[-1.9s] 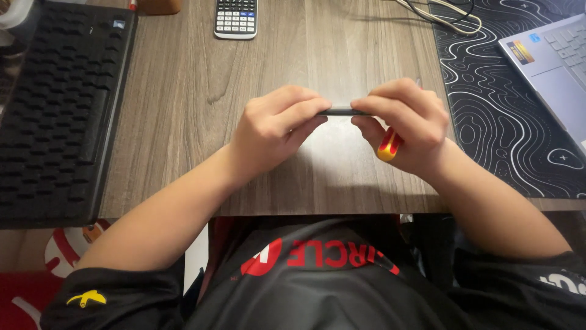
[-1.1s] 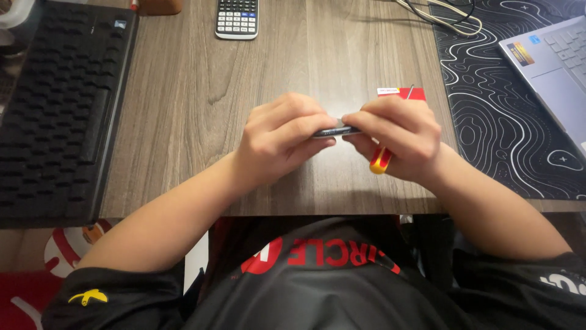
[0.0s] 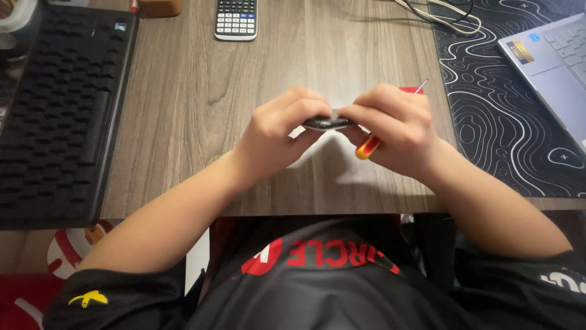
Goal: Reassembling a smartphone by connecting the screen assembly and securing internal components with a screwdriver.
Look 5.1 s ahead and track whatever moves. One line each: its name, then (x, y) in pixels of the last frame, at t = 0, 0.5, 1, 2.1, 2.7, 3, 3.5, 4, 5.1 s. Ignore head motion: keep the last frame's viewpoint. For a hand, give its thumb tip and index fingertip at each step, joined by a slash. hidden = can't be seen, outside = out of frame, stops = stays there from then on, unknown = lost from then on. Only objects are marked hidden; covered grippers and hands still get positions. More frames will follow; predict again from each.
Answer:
white-front smartphone: (330, 121) (336, 112) (334, 129) (331, 143) (328, 145) (328, 140) (328, 122) (357, 96) (354, 86)
red and yellow screwdriver: (371, 145) (386, 136) (377, 150) (372, 159) (367, 162) (371, 158) (384, 127) (443, 74) (442, 64)
left hand: (332, 118)/(331, 113) (324, 112)/(321, 109) (332, 130)/(329, 127) (330, 152)/(338, 139) (321, 151)/(342, 143) (311, 143)/(346, 138) (287, 93)/(313, 107) (312, 100)/(300, 116) (312, 109)/(315, 106)
right hand: (343, 114)/(344, 116) (354, 105)/(354, 107) (346, 120)/(349, 127) (340, 134)/(342, 141) (339, 146)/(348, 148) (340, 142)/(347, 140) (342, 130)/(350, 121) (395, 67)/(396, 63) (405, 51)/(401, 66)

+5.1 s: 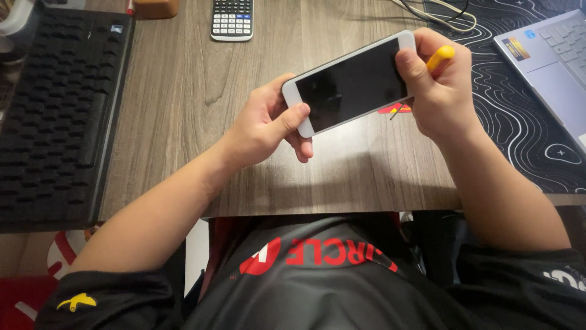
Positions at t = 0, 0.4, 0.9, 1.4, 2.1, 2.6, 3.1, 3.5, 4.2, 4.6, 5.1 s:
white-front smartphone: (351, 84) (345, 94) (323, 139) (318, 123) (318, 119) (325, 127) (323, 126) (327, 138) (325, 148) (322, 146) (312, 105)
red and yellow screwdriver: (438, 61) (428, 69) (381, 141) (392, 109) (362, 130) (379, 124) (354, 149) (366, 131) (380, 109) (370, 123) (366, 129)
left hand: (309, 108)/(312, 105) (307, 111)/(323, 108) (324, 160)/(346, 137) (316, 114)/(332, 136) (318, 99)/(328, 94) (324, 129)/(334, 112) (315, 115)/(328, 110) (321, 127)/(340, 120) (326, 139)/(347, 129) (325, 147)/(342, 127) (307, 102)/(313, 85)
right hand: (401, 49)/(398, 64) (390, 57)/(396, 75) (335, 139)/(340, 113) (351, 111)/(353, 101) (333, 134)/(342, 154) (340, 124)/(355, 150) (325, 165)/(342, 142) (335, 132)/(353, 143) (351, 103)/(368, 126) (336, 116)/(335, 115) (332, 123)/(332, 92)

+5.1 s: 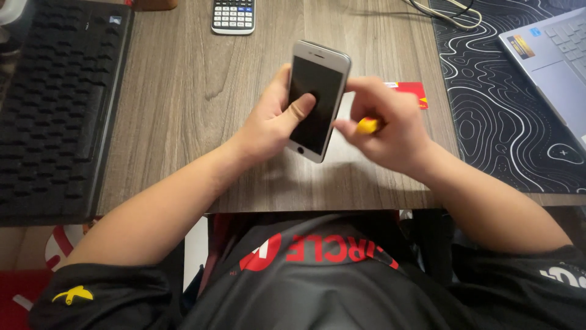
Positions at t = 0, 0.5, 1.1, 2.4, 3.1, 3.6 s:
white-front smartphone: (316, 101) (325, 116) (327, 74) (209, 26) (189, 27) (191, 28)
red and yellow screwdriver: (370, 126) (391, 92) (406, 74) (412, 85) (405, 91) (402, 95)
left hand: (311, 98)/(316, 80) (328, 121)/(322, 87) (316, 124)/(302, 64) (226, 53)/(191, 32) (213, 46)/(168, 30) (213, 44)/(169, 36)
right hand: (336, 120)/(336, 87) (357, 84)/(363, 93) (376, 59)/(373, 57) (386, 77)/(371, 75) (378, 83)/(365, 78) (374, 91)/(361, 87)

